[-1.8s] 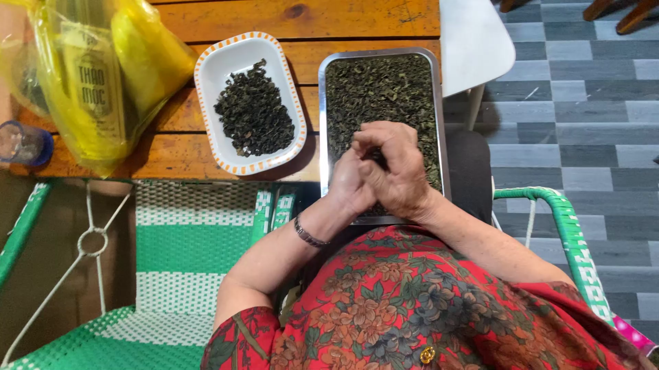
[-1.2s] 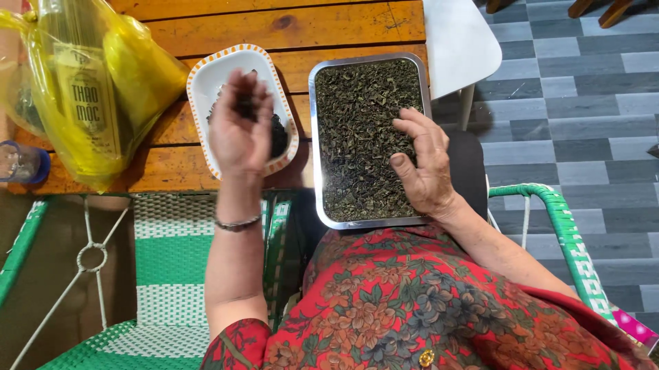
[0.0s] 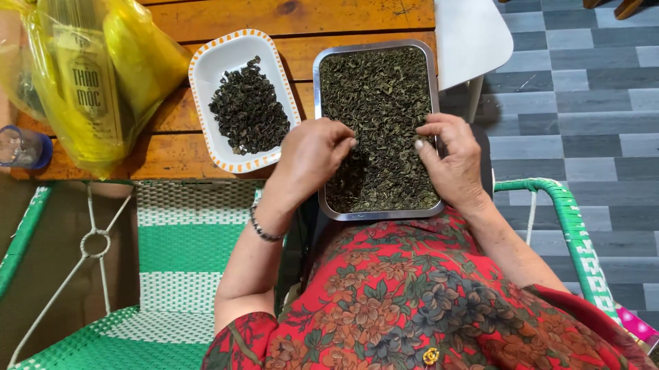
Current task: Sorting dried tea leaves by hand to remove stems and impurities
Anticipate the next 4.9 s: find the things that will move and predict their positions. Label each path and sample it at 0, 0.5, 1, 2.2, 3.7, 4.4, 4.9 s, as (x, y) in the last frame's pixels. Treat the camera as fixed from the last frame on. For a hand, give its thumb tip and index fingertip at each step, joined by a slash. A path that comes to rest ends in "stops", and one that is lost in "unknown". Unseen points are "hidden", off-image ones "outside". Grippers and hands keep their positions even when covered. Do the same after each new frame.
left hand: (352, 143)/(356, 140) (365, 159)/(365, 153) (366, 171)/(366, 153) (366, 154)/(367, 128) (346, 137)/(358, 121) (366, 160)/(365, 155) (358, 141)/(356, 144)
right hand: (418, 141)/(419, 132) (410, 154)/(412, 138) (395, 181)/(404, 147) (389, 160)/(388, 133) (400, 144)/(397, 130) (414, 136)/(410, 131) (412, 139)/(409, 132)

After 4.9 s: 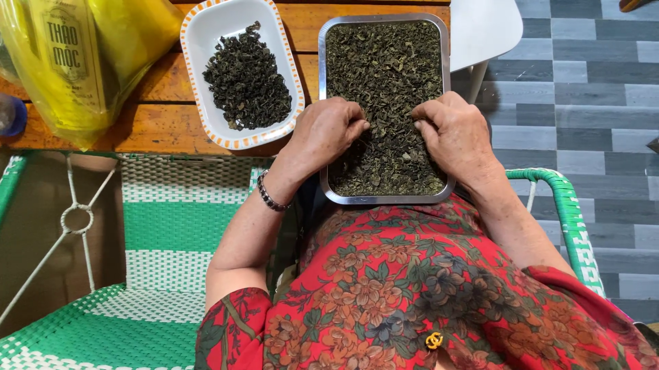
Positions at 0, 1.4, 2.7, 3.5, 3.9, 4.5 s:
left hand: (364, 121)/(361, 123) (349, 99)/(340, 88) (365, 93)/(359, 96) (361, 97)/(357, 97) (361, 99)/(358, 98) (365, 103)/(362, 100)
right hand: (420, 121)/(417, 114) (419, 131)/(424, 122) (431, 89)/(425, 84) (410, 89)/(411, 88) (417, 89)/(416, 87) (434, 91)/(424, 80)

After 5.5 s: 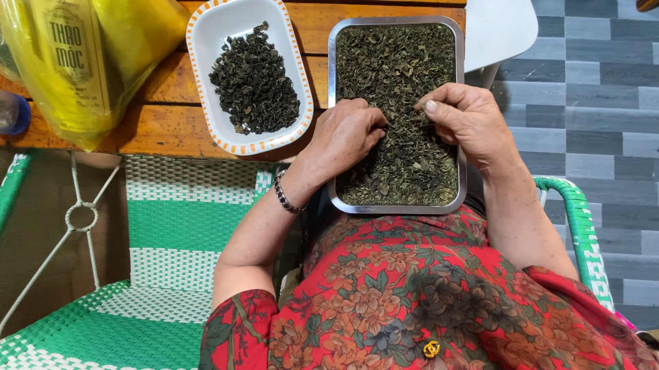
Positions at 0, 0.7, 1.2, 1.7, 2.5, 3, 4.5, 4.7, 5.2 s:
small bunch of tea stems and leaf bits: (421, 110) hidden hidden hidden hidden hidden (437, 139) (433, 129) (451, 132)
left hand: (381, 132)/(380, 130) (379, 132)/(381, 136) (385, 151)/(381, 152) (385, 102)/(382, 107) (379, 103)/(391, 97) (379, 106)/(394, 98) (377, 155)/(378, 146) (378, 150)/(374, 148) (393, 119)/(392, 123)
right hand: (425, 104)/(420, 106) (428, 142)/(421, 135) (405, 143)/(401, 137) (453, 110)/(449, 102) (434, 92)/(423, 97) (429, 97)/(421, 104) (427, 115)/(419, 113) (438, 111)/(430, 111) (448, 118)/(442, 109)

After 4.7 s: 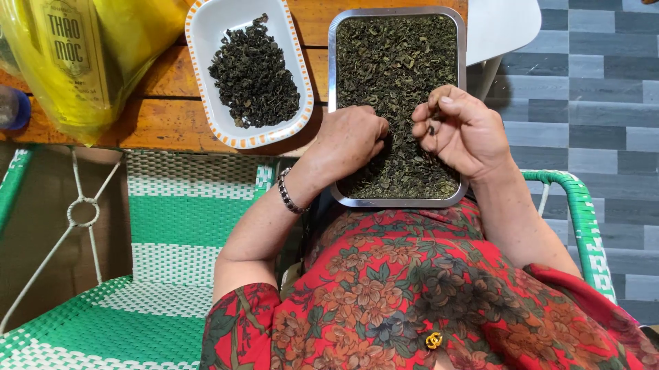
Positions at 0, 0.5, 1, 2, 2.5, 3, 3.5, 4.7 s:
small bunch of tea stems and leaf bits: (435, 121) (453, 124) (445, 128) hidden hidden hidden hidden hidden
left hand: (380, 143)/(375, 142) (394, 110)/(394, 114) (388, 92)/(396, 101) (369, 101)/(387, 96) (362, 104)/(382, 96) (366, 106)/(383, 99) (366, 106)/(384, 100) (378, 115)/(379, 109)
right hand: (440, 103)/(432, 103) (451, 110)/(444, 100) (440, 108)/(429, 108) (449, 113)/(442, 102) (421, 91)/(420, 90) (432, 91)/(429, 86) (426, 99)/(428, 96) (437, 115)/(432, 107)

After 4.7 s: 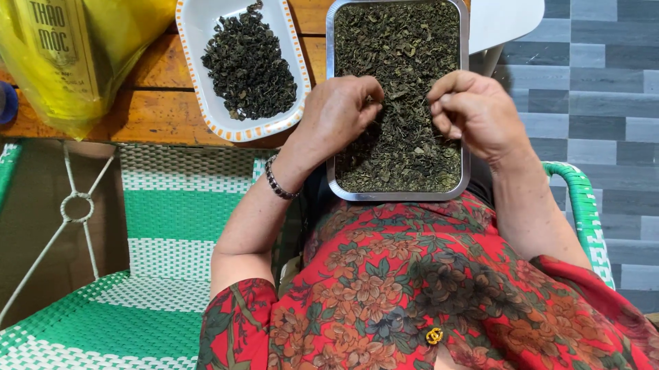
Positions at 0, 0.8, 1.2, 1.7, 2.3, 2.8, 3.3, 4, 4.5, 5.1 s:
small bunch of tea stems and leaf bits: hidden hidden (426, 96) (445, 118) hidden hidden (415, 96) hidden hidden hidden
small bunch of dried tea leaf bits: hidden hidden hidden (336, 78) (338, 81) hidden hidden hidden (349, 88) (387, 99)
left hand: (377, 107)/(378, 100) (392, 120)/(393, 121) (397, 119)/(393, 125) (351, 59)/(346, 59) (347, 69)/(356, 52) (371, 118)/(372, 118) (376, 132)/(373, 128) (380, 82)/(368, 95) (359, 66)/(364, 68) (381, 96)/(390, 94)
right hand: (438, 106)/(433, 97) (415, 99)/(418, 92) (434, 85)/(429, 92) (433, 109)/(433, 96) (394, 113)/(392, 101) (402, 108)/(401, 109) (419, 95)/(419, 96) (421, 92)/(425, 97) (397, 124)/(398, 118) (393, 127)/(394, 110)

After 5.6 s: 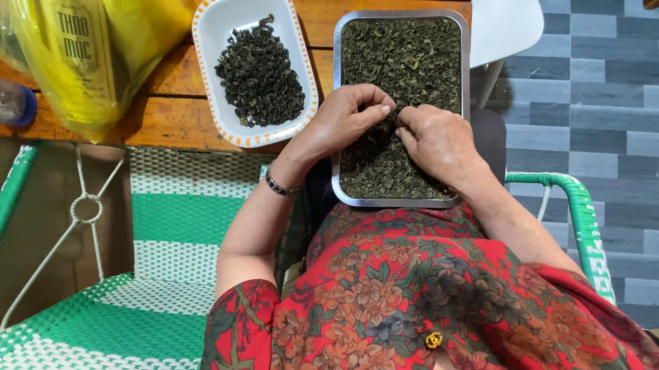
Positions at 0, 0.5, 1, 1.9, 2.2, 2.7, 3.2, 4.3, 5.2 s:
small bunch of tea stems and leaf bits: hidden (448, 129) (451, 129) (438, 128) (434, 127) hidden hidden (460, 128) hidden
left hand: (387, 108)/(391, 109) (382, 113)/(384, 111) (402, 136)/(398, 131) (402, 117)/(402, 118) (396, 100)/(397, 108) (390, 100)/(385, 109) (368, 101)/(372, 101) (395, 131)/(395, 131) (398, 122)/(394, 124)
right hand: (400, 129)/(403, 127) (438, 106)/(429, 106) (446, 114)/(438, 104) (446, 103)/(434, 120) (439, 110)/(434, 119) (432, 120)/(432, 121) (407, 130)/(402, 121) (452, 111)/(447, 110) (415, 131)/(409, 123)

